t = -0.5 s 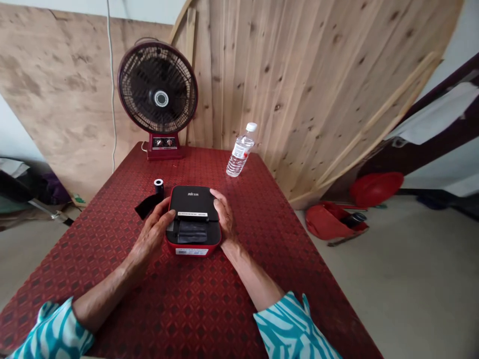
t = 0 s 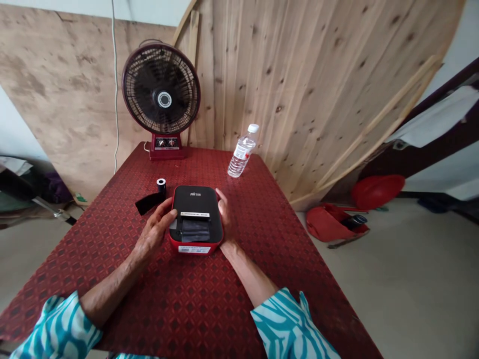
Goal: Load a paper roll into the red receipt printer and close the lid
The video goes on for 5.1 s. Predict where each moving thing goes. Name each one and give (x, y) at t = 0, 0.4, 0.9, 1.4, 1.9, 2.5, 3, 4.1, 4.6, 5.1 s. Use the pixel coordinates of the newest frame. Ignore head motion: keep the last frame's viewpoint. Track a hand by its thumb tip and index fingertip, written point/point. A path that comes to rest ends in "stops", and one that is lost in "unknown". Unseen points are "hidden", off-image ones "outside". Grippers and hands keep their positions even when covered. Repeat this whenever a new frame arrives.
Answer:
black paper roll with white core: hidden hidden hidden (194, 211) (194, 211) (194, 211) (195, 209) (138, 169) (148, 190) (148, 190)
left hand: (175, 210)/(175, 196) (172, 220)/(175, 201) (173, 219)/(175, 199) (173, 219)/(174, 199) (143, 181)/(141, 177) (172, 205)/(173, 202) (195, 201)/(203, 203) (143, 169)/(144, 159) (150, 185)/(152, 179) unknown

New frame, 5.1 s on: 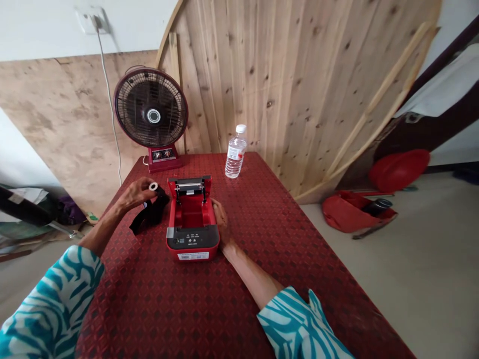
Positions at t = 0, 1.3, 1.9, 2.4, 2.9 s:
right hand: (215, 204)/(207, 199) (215, 204)/(207, 198) (215, 204)/(207, 199) (219, 188)/(212, 182) (209, 203)/(206, 196)

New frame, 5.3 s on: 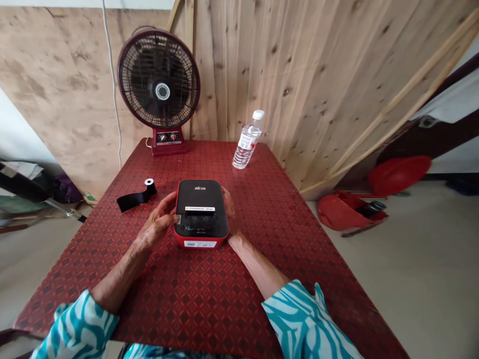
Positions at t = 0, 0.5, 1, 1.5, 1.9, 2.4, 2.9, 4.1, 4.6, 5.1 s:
black paper roll with white core: (150, 187) (150, 187) (150, 187) (150, 187) (150, 187) (150, 187) (150, 187) (200, 203) (202, 209) (202, 209)
black paper roll with white core: (199, 203) (199, 203) (199, 203) (200, 203) (160, 177) (167, 185) stops

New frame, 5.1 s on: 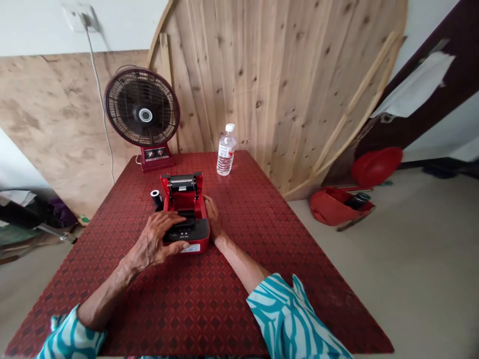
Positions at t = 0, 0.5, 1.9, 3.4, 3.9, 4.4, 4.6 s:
left hand: (188, 244)/(186, 219) (187, 244)/(184, 212) (179, 226)/(182, 226) (181, 247)/(188, 241) (162, 225)/(169, 219) (153, 220)/(157, 210) (162, 221)/(165, 212)
right hand: (206, 200)/(199, 197) (212, 192)/(205, 188) (208, 186)/(201, 183) (206, 195)/(203, 204) (202, 201)/(202, 191) (207, 200)/(203, 193) (206, 200)/(200, 195)

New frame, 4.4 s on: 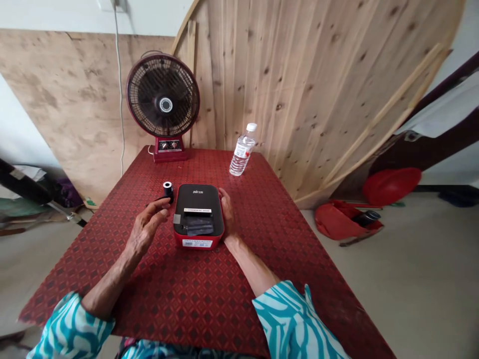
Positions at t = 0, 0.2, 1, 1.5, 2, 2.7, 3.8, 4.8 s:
black paper roll with white core: (203, 209) (203, 209) (203, 209) (203, 209) (203, 209) (197, 205) (155, 192) (155, 192)
black paper roll with white core: (168, 190) (168, 190) (168, 190) (168, 190) (168, 190) (168, 190) (168, 190) (196, 200)
left hand: (168, 212)/(171, 202) (176, 214)/(177, 205) (179, 215)/(180, 204) (180, 216)/(180, 204) (193, 200)/(199, 200) (195, 211)/(202, 208) (153, 192)/(155, 184) (200, 209)/(200, 199)

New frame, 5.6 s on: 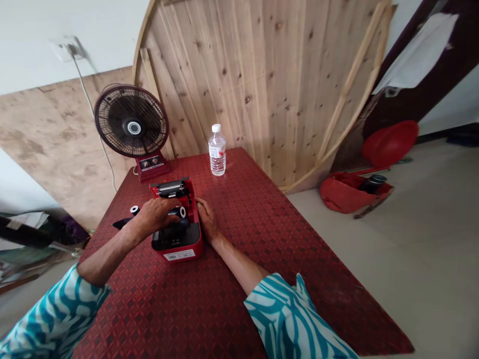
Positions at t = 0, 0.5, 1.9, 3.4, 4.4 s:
left hand: (175, 218)/(181, 208) (178, 219)/(185, 215) (177, 250)/(179, 237) (159, 222)/(161, 210) (156, 234)/(161, 214)

